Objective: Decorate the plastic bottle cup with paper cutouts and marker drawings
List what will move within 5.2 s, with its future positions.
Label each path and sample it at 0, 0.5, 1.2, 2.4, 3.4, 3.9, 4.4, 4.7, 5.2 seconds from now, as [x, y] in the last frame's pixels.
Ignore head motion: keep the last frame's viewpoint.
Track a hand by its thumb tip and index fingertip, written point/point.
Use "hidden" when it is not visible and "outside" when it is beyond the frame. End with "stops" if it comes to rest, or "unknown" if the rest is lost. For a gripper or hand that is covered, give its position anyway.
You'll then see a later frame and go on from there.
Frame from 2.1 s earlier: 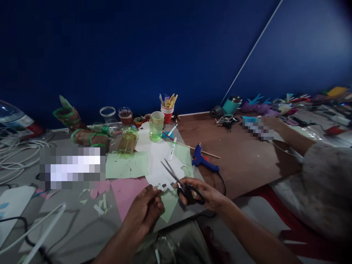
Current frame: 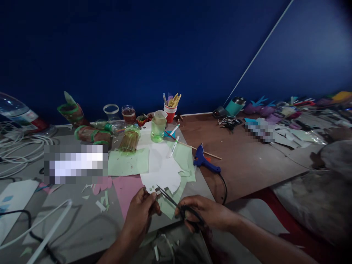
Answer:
black-handled scissors: [177, 206] [170, 203] [163, 200] [163, 199] [165, 196] [162, 192] [161, 191] [159, 191] [157, 191]
white paper sheet: [162, 166] [161, 168] [161, 169] [161, 168] [158, 166] [157, 166] [155, 166] [152, 166] [151, 167]
left hand: [158, 190]/[154, 195] [159, 193]/[155, 197] [159, 193]/[157, 196] [160, 192]/[156, 198] [154, 192]/[151, 196] [153, 191]/[149, 196] [150, 193]/[144, 199] [148, 194]/[143, 201] [147, 196]/[142, 201]
right hand: [181, 214]/[178, 218] [171, 210]/[171, 216] [163, 204]/[160, 214] [162, 206]/[164, 214] [167, 198]/[167, 205] [166, 191]/[163, 200] [164, 192]/[163, 199] stops

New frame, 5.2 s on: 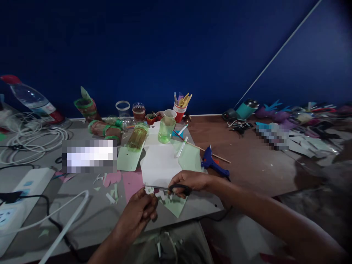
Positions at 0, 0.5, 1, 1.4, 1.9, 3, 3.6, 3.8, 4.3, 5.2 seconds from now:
black-handled scissors: [166, 188] [162, 187] [157, 187] [156, 188] [155, 189] [154, 191] [169, 161] [173, 149] [169, 152] [161, 159]
white paper sheet: [161, 164] [158, 165] [154, 166] [152, 167] [152, 167] [157, 172] stops
small white paper cutout: hidden hidden hidden hidden [135, 194] hidden [144, 169] [157, 156] [155, 150] [153, 153]
left hand: [156, 193]/[151, 197] [152, 195]/[145, 201] [145, 194]/[140, 198] [141, 193]/[135, 199] [142, 192]/[138, 199] unknown
right hand: [173, 192]/[170, 196] [168, 189]/[164, 194] [165, 190]/[162, 194] [163, 189]/[159, 194] [160, 192]/[157, 195] [159, 196]/[156, 196] [178, 169]/[161, 163] [176, 158]/[164, 150] [166, 160]/[163, 153] [166, 169]/[162, 163]

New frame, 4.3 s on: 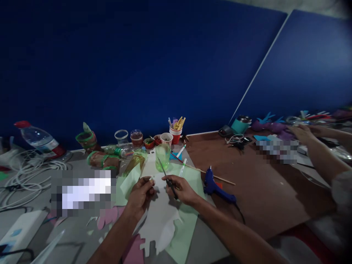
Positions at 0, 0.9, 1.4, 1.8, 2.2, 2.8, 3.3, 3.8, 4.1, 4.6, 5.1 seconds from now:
black-handled scissors: [168, 180] [161, 188] [161, 189] stops
left hand: [156, 180]/[151, 178] [155, 182]/[151, 183] [156, 183]/[151, 184] [156, 183]/[151, 185] [156, 184]/[152, 186] [152, 181]/[148, 182] [155, 184]/[151, 185] [154, 183]/[151, 184] [155, 185]/[152, 186] stops
right hand: [165, 191]/[162, 181] [166, 200]/[162, 194] [166, 200]/[162, 196] [165, 200]/[162, 197] [166, 199]/[161, 195] [166, 202]/[161, 193] [165, 202]/[160, 195] [167, 204]/[159, 194] [166, 204]/[160, 196] stops

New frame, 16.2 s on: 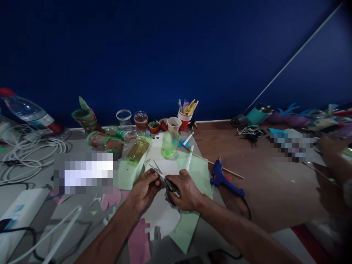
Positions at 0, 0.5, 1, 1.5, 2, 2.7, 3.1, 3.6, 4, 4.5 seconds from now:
black-handled scissors: [165, 180] [166, 181] [175, 172] [174, 171] [167, 180] [165, 181] [165, 181] [166, 183] [166, 183] [175, 175]
small white paper cutout: [158, 174] [158, 174] [168, 183] [169, 184] [160, 175] [159, 175] [159, 175] [158, 176] [158, 176] [157, 173]
left hand: [161, 173]/[157, 175] [160, 176]/[156, 176] [164, 187]/[165, 187] [164, 188]/[167, 187] [161, 175]/[159, 178] [161, 175]/[160, 178] [160, 177]/[160, 179] [160, 177]/[159, 177] [161, 176]/[158, 178] [159, 173]/[155, 174]
right hand: [171, 193]/[166, 183] [172, 192]/[166, 182] [173, 183]/[170, 169] [172, 182]/[170, 170] [171, 192]/[165, 181] [171, 193]/[168, 190] [171, 192]/[170, 193] [170, 193]/[169, 192] [170, 193]/[168, 192] [174, 184]/[171, 178]

